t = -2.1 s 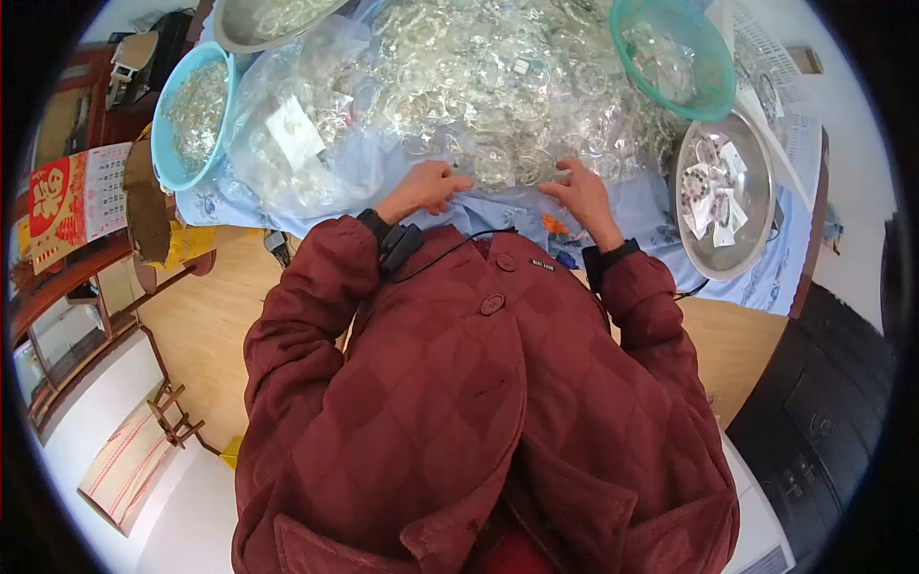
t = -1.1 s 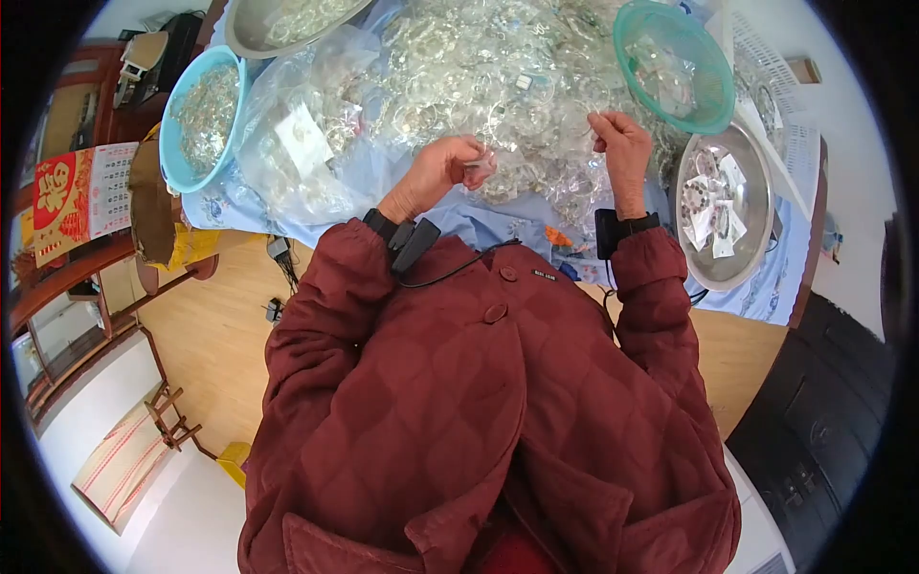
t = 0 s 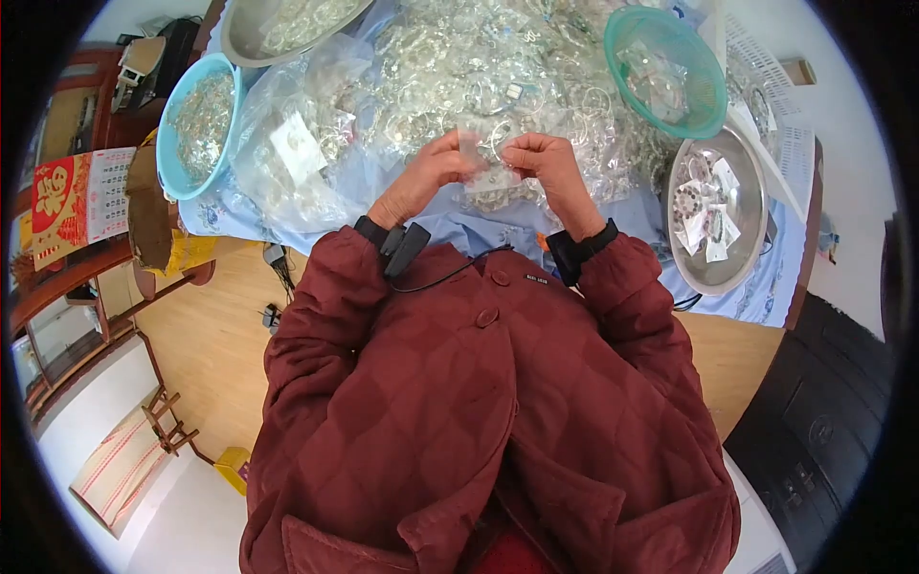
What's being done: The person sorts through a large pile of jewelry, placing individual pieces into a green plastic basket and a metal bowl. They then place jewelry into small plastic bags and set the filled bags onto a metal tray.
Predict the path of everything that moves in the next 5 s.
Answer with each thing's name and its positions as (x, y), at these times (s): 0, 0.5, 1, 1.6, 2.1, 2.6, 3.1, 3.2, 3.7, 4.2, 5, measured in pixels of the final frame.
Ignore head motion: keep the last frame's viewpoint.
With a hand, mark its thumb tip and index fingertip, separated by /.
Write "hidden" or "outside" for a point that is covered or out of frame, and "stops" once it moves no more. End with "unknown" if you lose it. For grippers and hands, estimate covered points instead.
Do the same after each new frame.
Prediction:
small clear bag with silver bracelet: (490, 149) (498, 168) (548, 142) (666, 93) hidden hidden hidden hidden hidden hidden hidden
small clear bag with pale jewelry: hidden hidden hidden hidden hidden (567, 216) (541, 190) (536, 188) (530, 178) (694, 105) (665, 86)
left hand: (473, 156)/(482, 154) (489, 160)/(488, 164) (444, 125)/(448, 125) (441, 142)/(445, 141) (445, 177)/(448, 177) (452, 186)/(455, 188) (507, 178)/(513, 165) (515, 175)/(519, 161) (521, 163)/(523, 163) (486, 174)/(492, 178) (472, 182)/(477, 187)
right hand: (506, 153)/(502, 153) (509, 164)/(508, 171) (578, 137)/(573, 140) (695, 116)/(686, 105) (581, 224)/(584, 217) (577, 226)/(594, 217) (556, 187)/(560, 186) (549, 181)/(554, 180) (557, 164)/(551, 162) (718, 132)/(707, 127) (617, 156)/(661, 142)

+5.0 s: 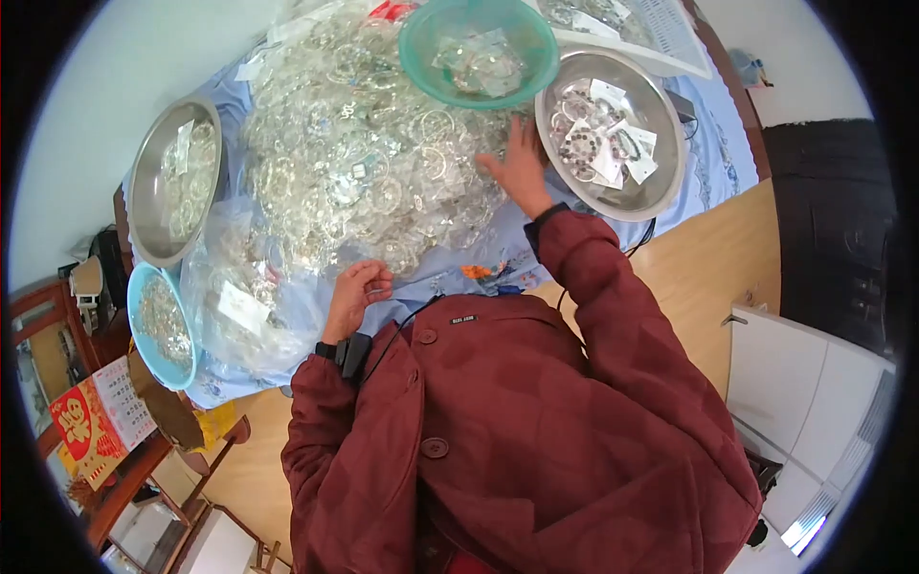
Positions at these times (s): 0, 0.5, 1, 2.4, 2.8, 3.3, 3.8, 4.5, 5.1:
bunch of bagged bracelets: (462, 179) (476, 178) (460, 194) (458, 190) (429, 189) (364, 170) (308, 147) (300, 119) (300, 119)
bagged white bead bracelet: hidden hidden hidden hidden (397, 190) (368, 214) (288, 214) (312, 218) hidden
left hand: (374, 266)/(383, 266) (372, 260)/(381, 261) (377, 255)/(386, 257) (368, 241)/(376, 234) (379, 204)/(404, 197) (318, 186)/(358, 174) (248, 202)/(281, 187) (290, 213)/(292, 205) (261, 194)/(262, 175)
right hand: (483, 158)/(513, 116) (475, 134)/(504, 96) (452, 162)/(453, 138) (483, 158)/(488, 148) (445, 175)/(451, 152) (368, 181)/(367, 132) (338, 75)/(347, 35) (329, 91)/(308, 89) (389, 193)/(364, 186)

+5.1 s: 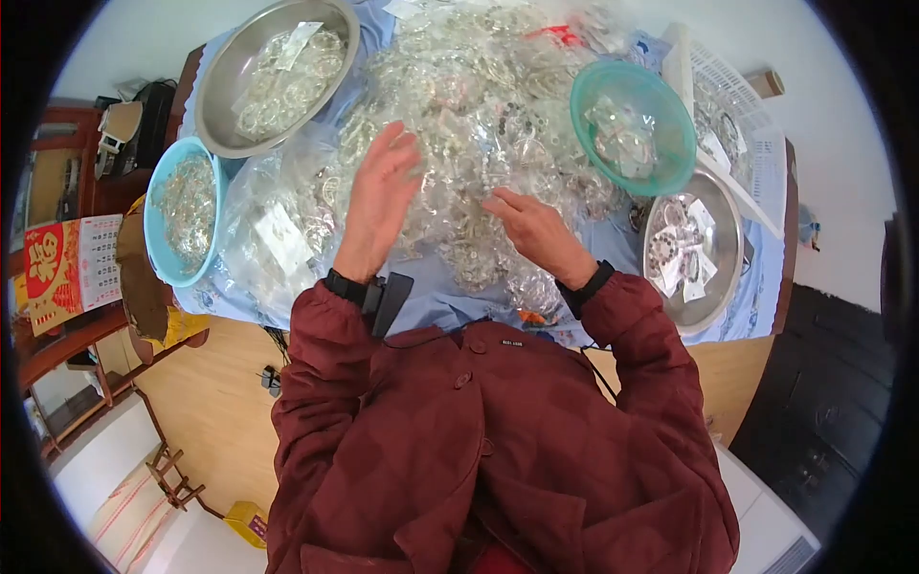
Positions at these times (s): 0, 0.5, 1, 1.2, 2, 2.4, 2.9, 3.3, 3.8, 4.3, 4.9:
bagged black bead bracelet: hidden (498, 131) (495, 185) (486, 206) (482, 255) stops
small clear bag with dark jewelry: hidden hidden (505, 176) (495, 192) (488, 209) (519, 214) (713, 138) hidden hidden hidden hidden
left hand: (403, 155)/(403, 131) (411, 202)/(412, 184) (430, 214)/(437, 203) (443, 209)/(451, 198) (473, 212)/(477, 207) (458, 215)/(460, 206) (424, 248)/(429, 242) (428, 266)/(431, 261) (434, 280)/(437, 275) (420, 288)/(424, 285) (419, 284)/(423, 283)
right hand: (513, 219)/(495, 200) (505, 152)/(504, 127) (523, 204)/(516, 193) (522, 196)/(521, 184) (505, 208)/(494, 210) (525, 225)/(523, 223) (719, 154)/(710, 144) (574, 274)/(571, 270) (544, 320)/(546, 310) (562, 307)/(562, 293) (557, 302)/(569, 288)

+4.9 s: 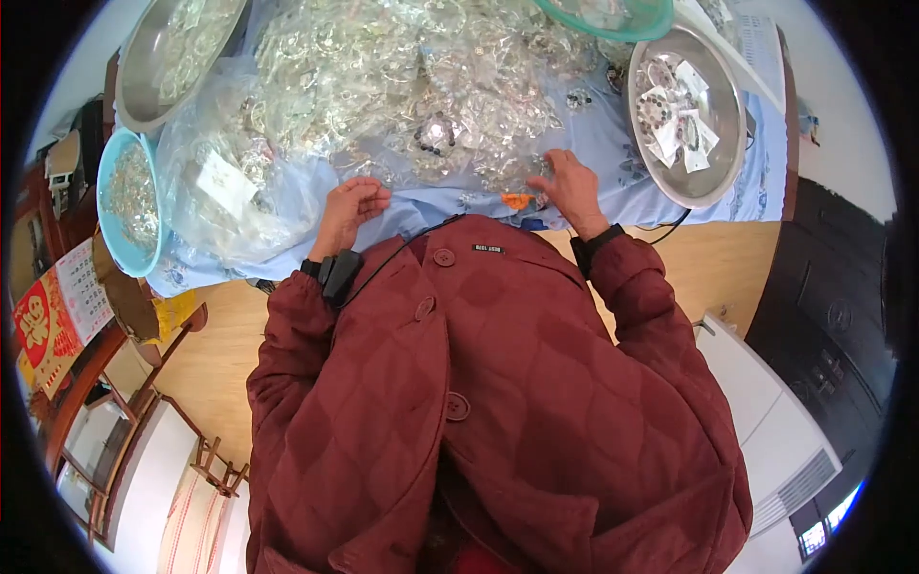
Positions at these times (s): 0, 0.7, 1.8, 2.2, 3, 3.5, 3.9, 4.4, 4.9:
large clear plastic bag with white label: (237, 172) (237, 172) (217, 183) (202, 189) (214, 181) (219, 182) (228, 179) stops
left hand: (371, 186)/(377, 184) (369, 185)/(375, 182) (252, 162)/(232, 158) (281, 134)/(258, 119) (259, 151)/(248, 131) (235, 171)/(224, 149) (301, 125)/(266, 115) (374, 66)/(365, 38) (321, 67)/(304, 57)
right hand: (538, 178)/(550, 160) (546, 120)/(544, 109) (471, 88)/(429, 61) (467, 101)/(429, 74) (320, 85)/(299, 88) outside (411, 34)/outside (390, 24)/outside (354, 45)/(338, 5)

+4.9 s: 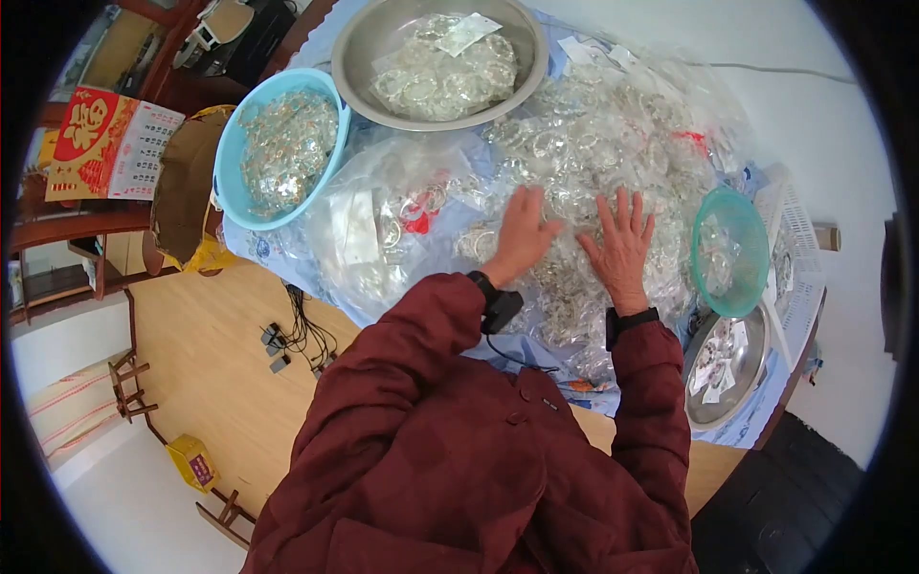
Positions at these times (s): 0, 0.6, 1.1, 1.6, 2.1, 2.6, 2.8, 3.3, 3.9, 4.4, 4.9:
large clear plastic bag with white label: (385, 218) (385, 218) (385, 218) (385, 218) (385, 218) (385, 218) (385, 218) (385, 218) (378, 207) (364, 173) (380, 216)
left hand: (550, 218)/(541, 197) (571, 147)/(547, 121) (518, 208)/(504, 180) (506, 211)/(487, 188) (515, 282)/(501, 252) (560, 274)/(535, 237) (559, 284)/(539, 247) (518, 272)/(507, 250) (454, 179)/(446, 145) (442, 158)/(433, 133) (425, 280)/(436, 242)
right hand: (591, 232)/(606, 197) (610, 266)/(637, 240) stops

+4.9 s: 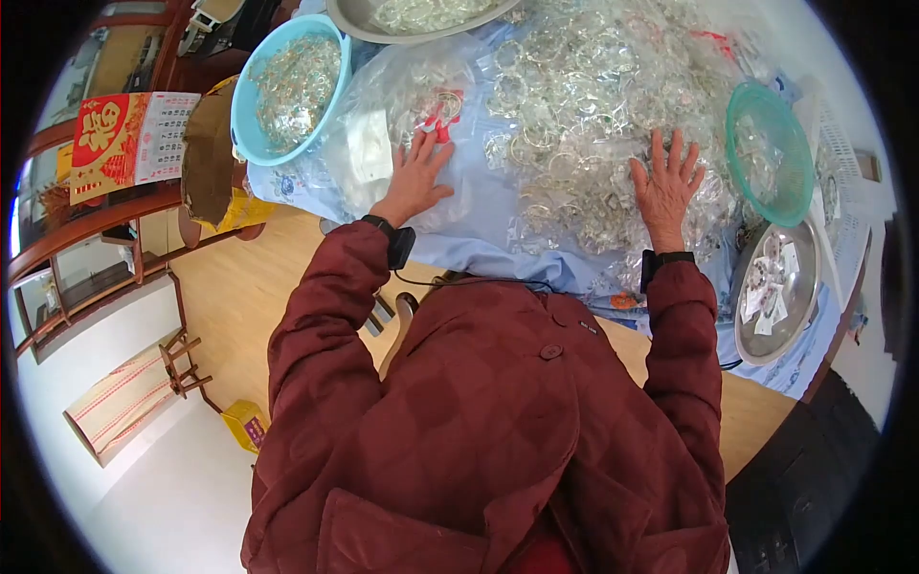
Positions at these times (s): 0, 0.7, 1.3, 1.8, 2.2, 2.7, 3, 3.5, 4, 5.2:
small jewelry bag with white tag: hidden hidden hidden hidden hidden hidden hidden (655, 82) (661, 171) (698, 219)
left hand: (446, 188)/(452, 147) (536, 125)/(504, 100) (604, 112)/(589, 79) (657, 157)/(668, 123) (589, 54)/(578, 27) (568, 34)/(556, 17) (626, 53)/(629, 33) (645, 83)/(642, 54) (659, 141)/(661, 106) (692, 206)/(687, 210)

